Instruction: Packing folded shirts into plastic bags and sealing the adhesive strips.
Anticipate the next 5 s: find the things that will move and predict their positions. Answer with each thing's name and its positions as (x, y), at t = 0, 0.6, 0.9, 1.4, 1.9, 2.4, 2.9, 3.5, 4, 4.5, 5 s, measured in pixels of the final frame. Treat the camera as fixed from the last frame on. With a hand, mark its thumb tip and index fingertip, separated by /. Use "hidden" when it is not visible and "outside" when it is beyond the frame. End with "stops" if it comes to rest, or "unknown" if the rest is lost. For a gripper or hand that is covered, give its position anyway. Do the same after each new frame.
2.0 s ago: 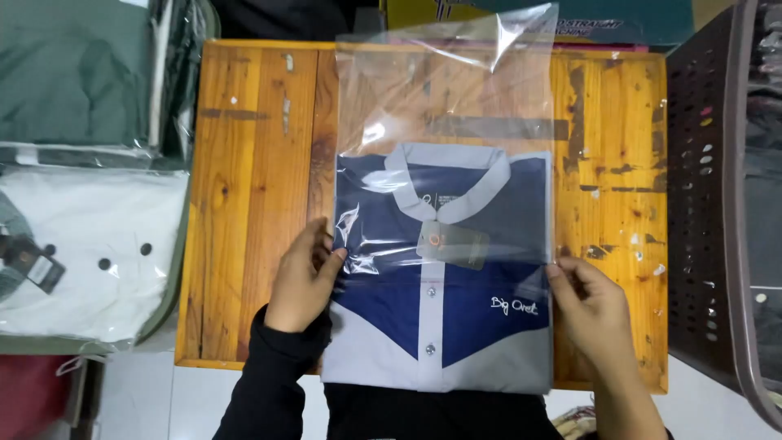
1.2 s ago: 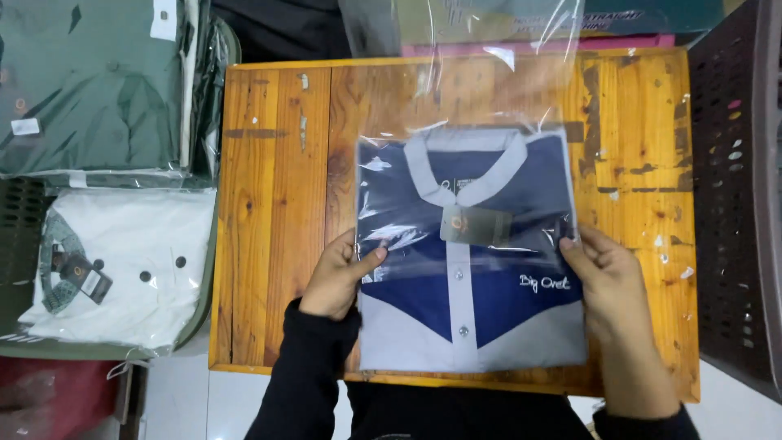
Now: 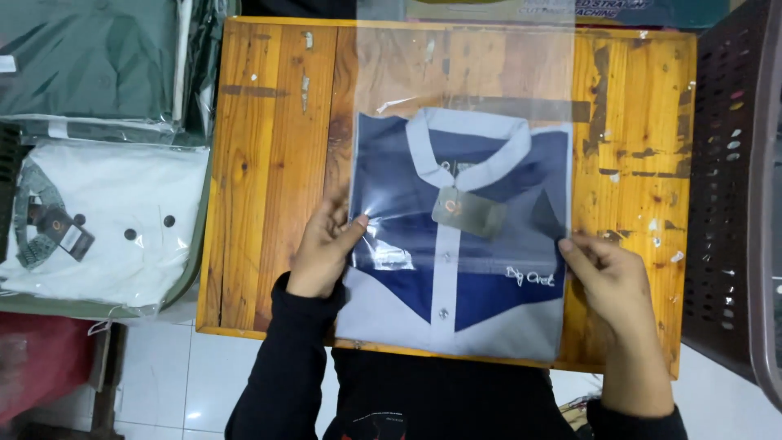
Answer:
folded navy and grey shirt: (457, 237) (459, 274) (461, 240) (463, 247) (465, 257) (468, 238) (468, 243) (468, 243) (468, 243) (468, 248) (469, 191)
clear plastic bag with adhesive strip: (462, 141) (462, 208) (461, 174) (466, 173) (466, 197) (468, 174) (468, 184) (468, 184) (468, 184) (467, 189) (470, 139)
left hand: (365, 219)/(353, 178) (364, 299)/(353, 256) (370, 268)/(348, 227) (357, 183)/(360, 199) (369, 232)/(360, 199) (382, 220)/(353, 184) (340, 173)/(330, 160) (404, 210)/(352, 170) (343, 236)/(344, 218) (359, 261)/(360, 257) (369, 233)/(380, 213)
right hand: (565, 245)/(564, 239) (564, 333)/(557, 332) (566, 299)/(564, 295) (564, 208)/(557, 230) (573, 265)/(577, 241) (573, 245)/(588, 214) (584, 204)/(600, 171) (352, 85)/(337, 57) (601, 155)/(599, 147) (582, 268)/(576, 258) (575, 235)/(585, 198)

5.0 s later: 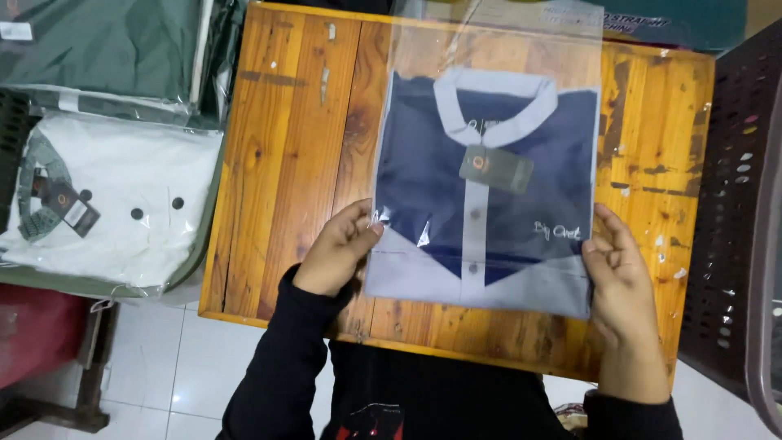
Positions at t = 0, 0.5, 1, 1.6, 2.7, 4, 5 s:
folded navy and grey shirt: (484, 192) (480, 189) (477, 193) (478, 177) (482, 136) (474, 156) (478, 161)
clear plastic bag with adhesive strip: (487, 141) (484, 141) (480, 151) (479, 151) (482, 134) (475, 160) (478, 159)
left hand: (383, 226)/(395, 207) (393, 259)/(387, 212) (408, 272)/(399, 232) (385, 269)/(384, 221) (389, 217)/(395, 204) (370, 264)/(363, 246) (375, 261)/(364, 232)
right hand: (586, 243)/(597, 207) (564, 314)/(608, 237) (557, 269)/(567, 246) (544, 275)/(551, 250) (534, 239)/(532, 250) (566, 275)/(593, 249) (584, 269)/(581, 284)

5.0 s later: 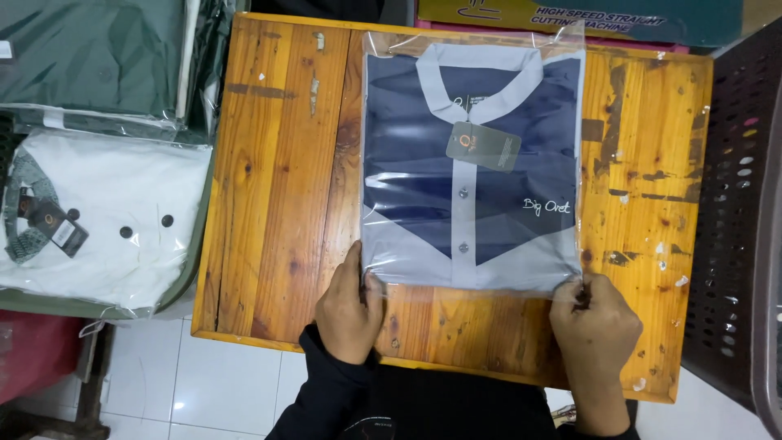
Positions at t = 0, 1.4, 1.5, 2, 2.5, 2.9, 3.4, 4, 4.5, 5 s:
folded navy and grey shirt: (472, 170) (482, 166) (480, 172) (481, 181) (496, 201) (517, 205) (515, 204) (523, 201) (491, 248) (498, 248)
clear plastic bag with adhesive strip: (472, 167) (483, 178) (482, 183) (484, 193) (507, 208) (527, 212) (525, 211) (539, 205) (508, 242) (514, 243)
left hand: (368, 275)/(357, 246) (398, 292)/(408, 257) (418, 340)/(423, 279) (432, 363)/(436, 288) (513, 318)/(523, 324) (505, 119)/(523, 76) (505, 121)/(520, 73) (486, 121)/(476, 74) (403, 149)/(378, 164) (480, 121)/(472, 130)
right hand: (583, 278)/(580, 294) (588, 304)/(610, 304) (592, 335)/(616, 265) (542, 234)/(578, 183) (600, 177)/(655, 123) (558, 190)/(602, 139) (557, 194)/(602, 138) (558, 247)/(576, 194) (530, 283)/(549, 231) (644, 201)/(651, 188)

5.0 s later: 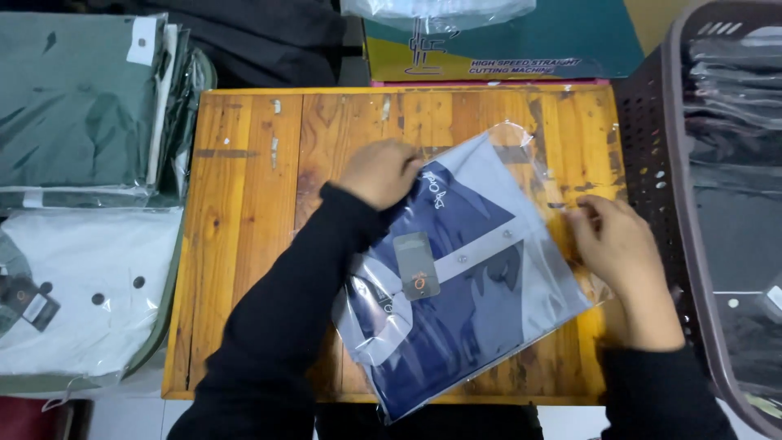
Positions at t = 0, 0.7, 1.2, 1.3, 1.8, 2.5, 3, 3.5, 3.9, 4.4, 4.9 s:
folded navy and grey shirt: (455, 271) (447, 263) (444, 270) (444, 269) (447, 271) (439, 270) (437, 268) (411, 262) (417, 258) (427, 279) (430, 286)
clear plastic bag with adhesive strip: (468, 264) (461, 258) (459, 264) (459, 264) (461, 266) (456, 264) (453, 262) (430, 257) (435, 253) (436, 267) (436, 273)
left hand: (418, 158)/(415, 168) (470, 140)/(463, 147) (466, 146)/(466, 150) (467, 143)/(466, 148) (465, 145)/(460, 152) (317, 222)/(310, 232) (315, 212)/(301, 222) (375, 275)/(348, 220) (379, 275)/(349, 218) (399, 266)/(350, 223) (358, 189)/(343, 168)
right hand: (572, 211)/(580, 200) (571, 195)/(552, 199) (580, 201)/(553, 206) (551, 221)/(538, 211) (532, 241)/(583, 240) (551, 257)/(577, 278) (556, 262)/(566, 268) (500, 274)/(514, 218) (432, 326)/(432, 257) (501, 253)/(538, 213) (532, 238)/(558, 208)

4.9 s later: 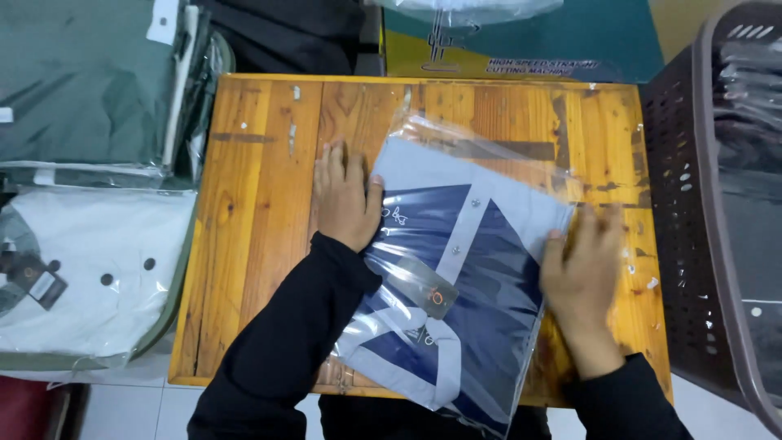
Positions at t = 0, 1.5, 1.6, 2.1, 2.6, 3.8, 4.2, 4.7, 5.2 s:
folded navy and grey shirt: (450, 279) (428, 197) (430, 195) (441, 237) (440, 229) (423, 206) stops
clear plastic bag with adhesive strip: (455, 266) (426, 213) (428, 211) (438, 248) (438, 237) (418, 217) (421, 217) (418, 216) (429, 212)
left hand: (379, 178)/(364, 156) (365, 239)/(351, 185) (384, 222)/(368, 167) (397, 186)/(382, 140) (385, 161)/(372, 128) (360, 328)/(354, 328) (358, 339)/(353, 323) (354, 341)/(354, 327) (385, 356)/(384, 312)
right hand: (556, 235)/(584, 205) (498, 237)/(514, 179) (472, 220)/(486, 166) (473, 173)/(483, 126) (458, 160)/(480, 111) (390, 376)/(386, 341) (382, 379)/(376, 318) (372, 365)/(365, 309) (512, 291)/(521, 245)

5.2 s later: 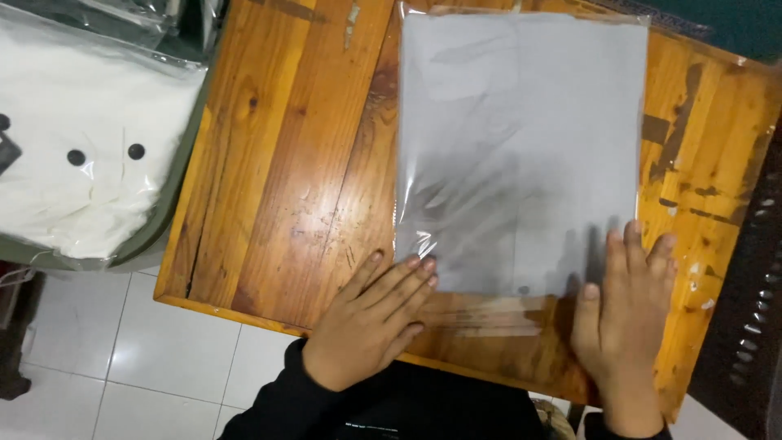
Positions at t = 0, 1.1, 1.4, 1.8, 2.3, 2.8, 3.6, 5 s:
folded navy and grey shirt: (520, 154) (542, 141) stops
clear plastic bag with adhesive strip: (519, 169) (551, 143) (547, 146) (543, 152) (543, 154) (541, 159) (543, 162) (547, 162)
left hand: (426, 323)/(438, 276) (442, 342)/(454, 293) (434, 342)/(445, 285) (435, 322)/(445, 282) (432, 320)/(445, 284) (431, 322)/(430, 305) (433, 322)/(435, 300) (437, 321)/(439, 297)
right hand: (592, 286)/(616, 235) (480, 335)/(474, 302) (456, 323)/(451, 288) (458, 332)/(454, 292) (449, 324)/(448, 285) (472, 345)/(469, 337) (456, 309)/(456, 305) (469, 319)/(458, 293)

